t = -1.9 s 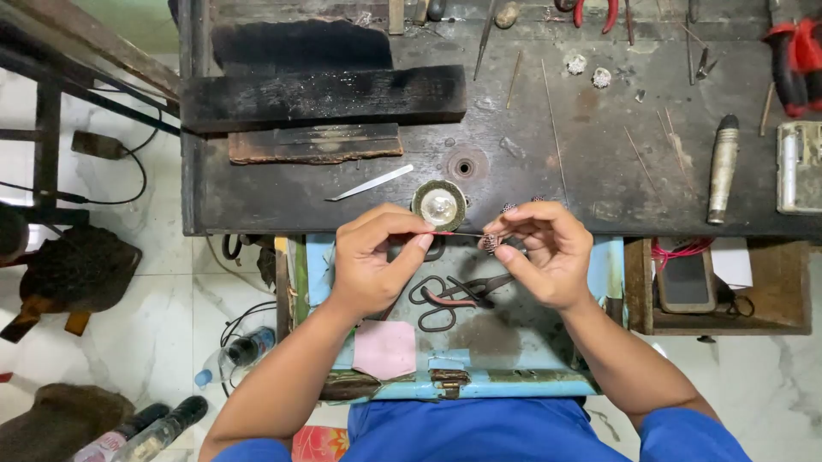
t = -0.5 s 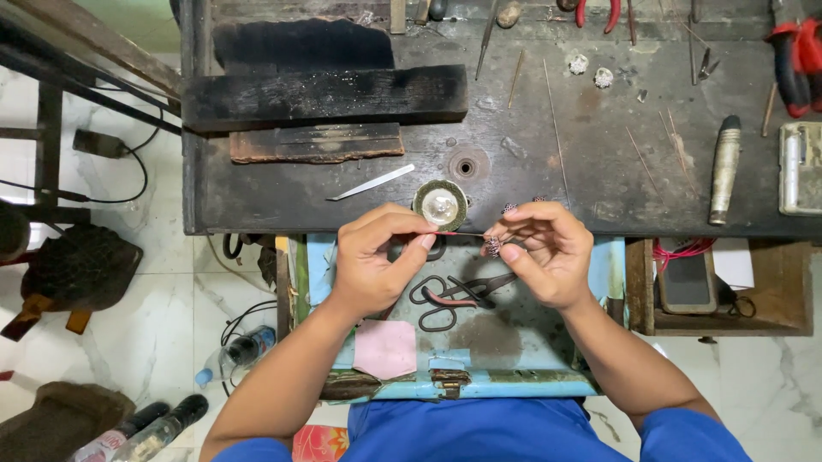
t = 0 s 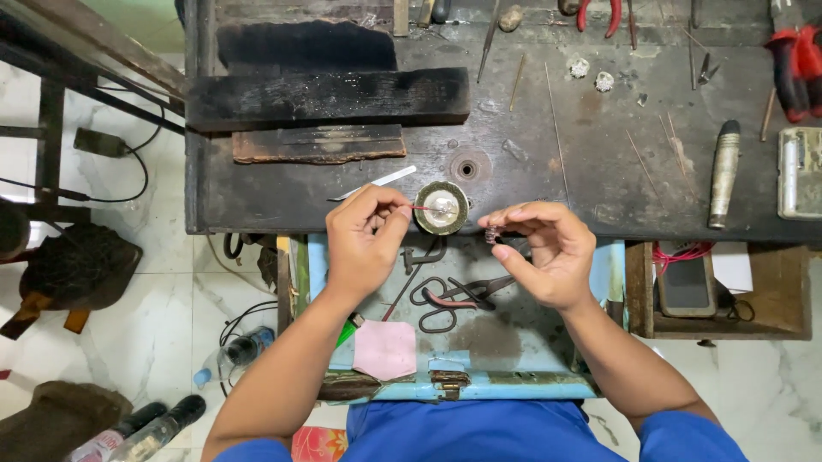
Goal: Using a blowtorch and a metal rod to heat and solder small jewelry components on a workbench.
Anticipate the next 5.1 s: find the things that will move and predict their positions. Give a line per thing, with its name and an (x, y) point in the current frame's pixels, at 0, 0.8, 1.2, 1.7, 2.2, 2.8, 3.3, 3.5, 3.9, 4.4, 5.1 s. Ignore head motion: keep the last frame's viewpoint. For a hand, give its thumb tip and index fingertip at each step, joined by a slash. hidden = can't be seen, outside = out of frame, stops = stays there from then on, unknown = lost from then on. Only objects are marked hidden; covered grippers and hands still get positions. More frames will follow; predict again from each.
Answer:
thin red-handled metal rod: (423, 208) (427, 205) (427, 210) (426, 212) (427, 215) (451, 231) (454, 231) stops
small filigree jewelry piece: (493, 236) (514, 207) (513, 209) (516, 211) (510, 212) (496, 236) stops
left hand: (403, 207)/(408, 207) (407, 208)/(412, 210) (406, 210)/(411, 214) (405, 211)/(410, 214) (411, 213)/(417, 214) (427, 229)/(430, 227) (430, 227)/(435, 226) (432, 229)/(435, 227) (432, 229)/(435, 227) (431, 229)/(436, 227) (437, 232)/(440, 230)
right hand: (491, 248)/(510, 220) (506, 221)/(527, 188) (501, 222)/(517, 198) (506, 217)/(516, 194) (498, 226)/(529, 200) (485, 253)/(510, 212) (487, 256)/(509, 216) (486, 255)/(509, 217) (487, 255)/(508, 216) (487, 256)/(507, 216) (482, 251)/(513, 216)

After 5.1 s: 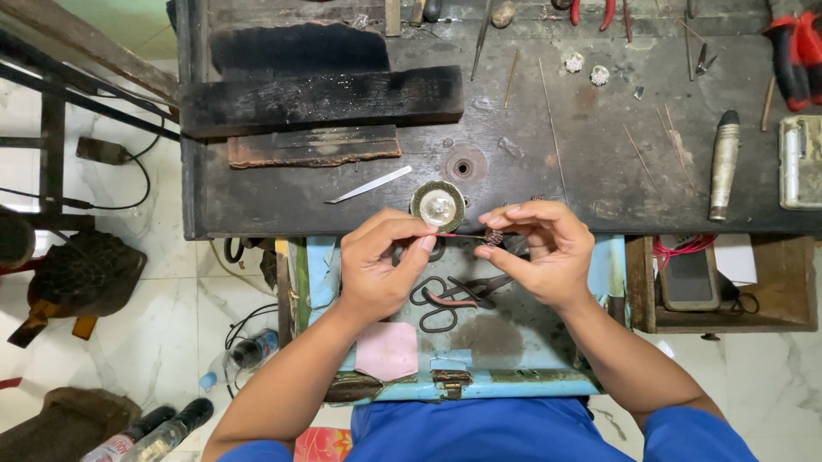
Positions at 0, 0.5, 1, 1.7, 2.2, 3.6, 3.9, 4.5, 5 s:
thin red-handled metal rod: (453, 235) (455, 236) (455, 236) (424, 210) (417, 200) stops
small filigree jewelry piece: (493, 236) (494, 236) (494, 236) (493, 233) (503, 220) hidden (383, 91) (392, 86) (394, 88)
left hand: (432, 233)/(435, 231) (433, 234)/(436, 232) (433, 234)/(436, 232) (406, 211)/(410, 211) (395, 209)/(397, 193) (401, 176)/(395, 158) (382, 108)/(378, 87) (392, 104)/(390, 81) (390, 105)/(394, 84)
right hand: (479, 251)/(509, 215) (480, 248)/(512, 216) (482, 248)/(512, 215) (480, 246)/(513, 213) (491, 231)/(516, 203) stops

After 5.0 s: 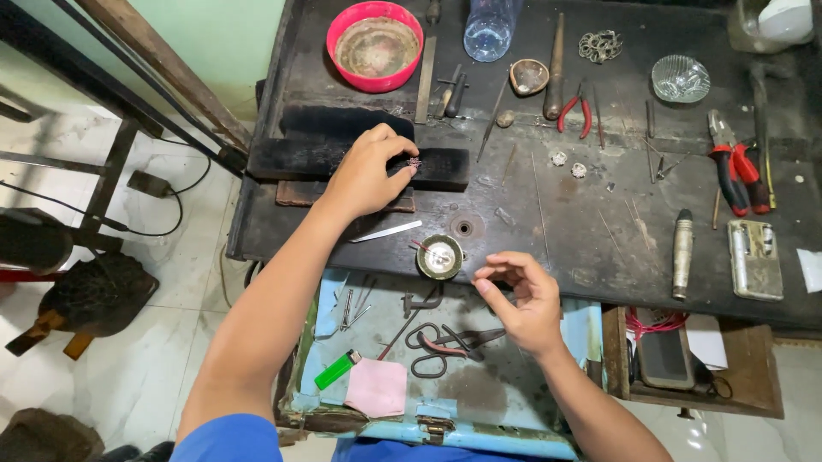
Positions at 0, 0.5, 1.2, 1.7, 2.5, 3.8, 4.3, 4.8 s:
clear plastic bottle: (226, 399) (226, 399) (226, 399) (221, 395) (264, 392) (260, 397) (260, 397) hidden
left hand: (409, 173)/(415, 158) (411, 172)/(416, 155) (5, 318)/(26, 324) (220, 396)/(205, 399) (255, 400)/(254, 402) (270, 271)/(261, 285) (265, 266)/(265, 284) (255, 284)/(268, 276)
right hand: (478, 281)/(489, 259) (474, 285)/(483, 262) (438, 331)/(452, 346) (417, 349)/(424, 354) (409, 350)/(414, 351) (423, 347)/(426, 347) (426, 343)/(429, 343) (432, 342)/(434, 341)

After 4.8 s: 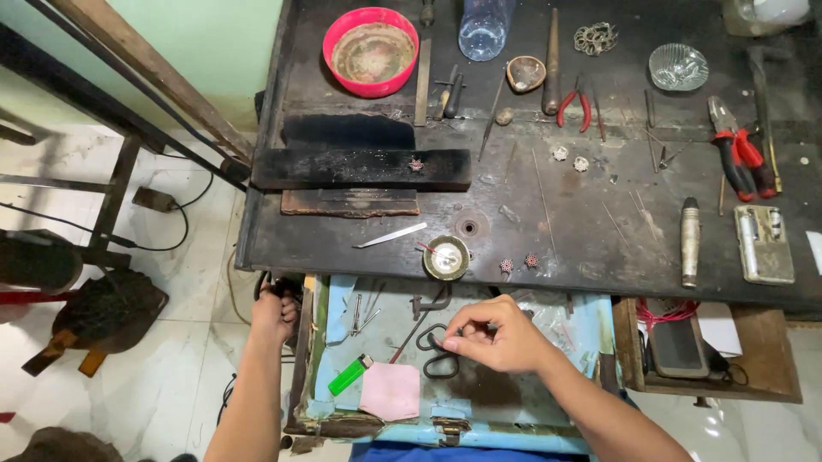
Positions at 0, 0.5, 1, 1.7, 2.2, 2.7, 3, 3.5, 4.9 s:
clear plastic bottle: hidden hidden hidden hidden (240, 358) (237, 364) (236, 360) (256, 356) (239, 349)
blue bottle cap: hidden hidden hidden hidden (208, 379) (227, 324) (222, 323) (245, 315) (513, 313)
small dark round metal cap: hidden (235, 271) (291, 246) stops
left hand: (266, 293)/(278, 284) (250, 272)/(230, 258) (247, 274)/(241, 268) (293, 389)/(274, 403) (228, 375)/(223, 367) (257, 382)/(199, 332) (279, 365)/(229, 333) (289, 368)/(246, 331) (267, 361)/(235, 321)
right hand: (447, 342)/(449, 341) (446, 342)/(448, 341) (446, 348)/(448, 345) (430, 352)/(435, 352) (280, 428)/(247, 362) (226, 382)/(219, 303) (230, 380)/(205, 312) (246, 323)/(245, 319) (509, 329)/(497, 309)

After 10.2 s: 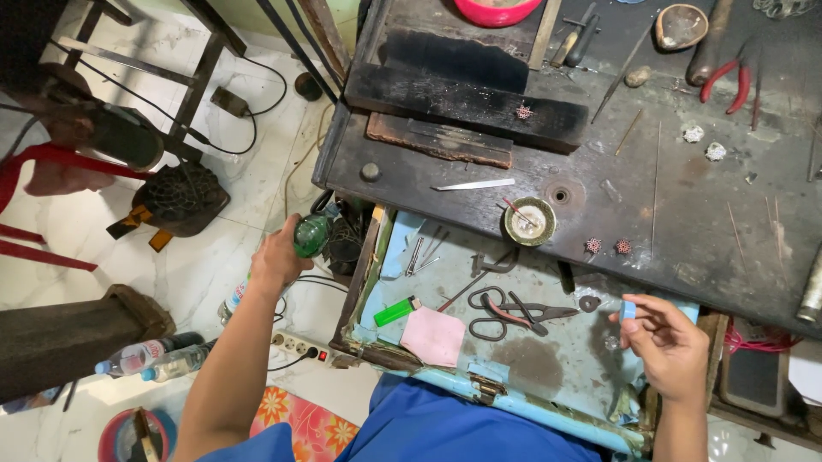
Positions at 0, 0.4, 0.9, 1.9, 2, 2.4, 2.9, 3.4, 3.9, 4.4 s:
clear plastic bottle: (304, 241) (303, 242) (303, 242) (304, 242) (304, 241) (304, 241) (304, 241) (303, 242) (308, 242) (315, 260)
blue bottle cap: (628, 311) (627, 310) (629, 310) (628, 311) (628, 310) (627, 311) (626, 311) (626, 311) (610, 313) (440, 254)
left hand: (308, 266)/(299, 220) (309, 266)/(298, 221) (308, 266)/(298, 219) (308, 266)/(298, 221) (308, 265)/(298, 221) (308, 266)/(298, 222) (308, 266)/(299, 221) (308, 266)/(298, 220) (321, 259)/(297, 215) (341, 290)/(308, 221)
right hand: (626, 321)/(627, 300) (625, 320)/(627, 300) (627, 320)/(627, 301) (626, 321)/(627, 301) (627, 320)/(627, 301) (628, 321)/(627, 301) (626, 322)/(627, 297) (627, 320)/(626, 297) (607, 334)/(613, 301) (441, 264)/(433, 239)

